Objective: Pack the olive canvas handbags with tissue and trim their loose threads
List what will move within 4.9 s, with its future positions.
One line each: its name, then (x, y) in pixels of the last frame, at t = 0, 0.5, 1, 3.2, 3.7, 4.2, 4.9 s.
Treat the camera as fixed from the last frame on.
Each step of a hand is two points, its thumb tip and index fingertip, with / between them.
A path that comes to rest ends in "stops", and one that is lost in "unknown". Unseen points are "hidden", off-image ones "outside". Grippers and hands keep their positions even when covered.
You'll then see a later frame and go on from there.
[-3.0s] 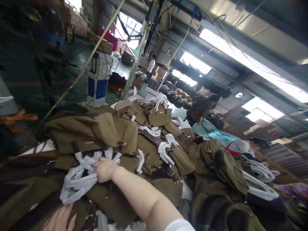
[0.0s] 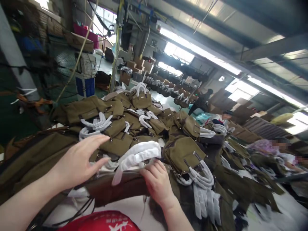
olive canvas handbag with wrapped handles: (123, 181) (99, 203) (97, 202) (39, 166) (41, 156) (43, 147) (62, 156)
orange air blow gun: (145, 176) (145, 176) (145, 176) (127, 192) (129, 213) (143, 190) (139, 174)
left hand: (106, 159)/(109, 142) (116, 162)/(113, 177) (121, 171)/(118, 185) (8, 157)/(4, 158) unknown
right hand: (147, 172)/(141, 173) (125, 194)/(124, 193) (115, 206)/(115, 200) (126, 192)/(131, 199) (129, 213)/(137, 212) (140, 189)/(137, 204) (141, 167)/(142, 166)

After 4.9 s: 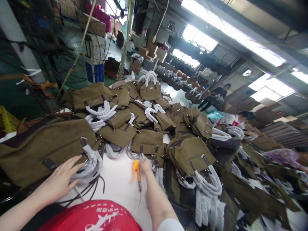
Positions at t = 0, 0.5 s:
small olive canvas handbag: (147, 142) (145, 134)
left hand: (77, 175)/(84, 164) (85, 155)/(91, 140)
right hand: (142, 162)/(143, 161) (157, 168)/(157, 168)

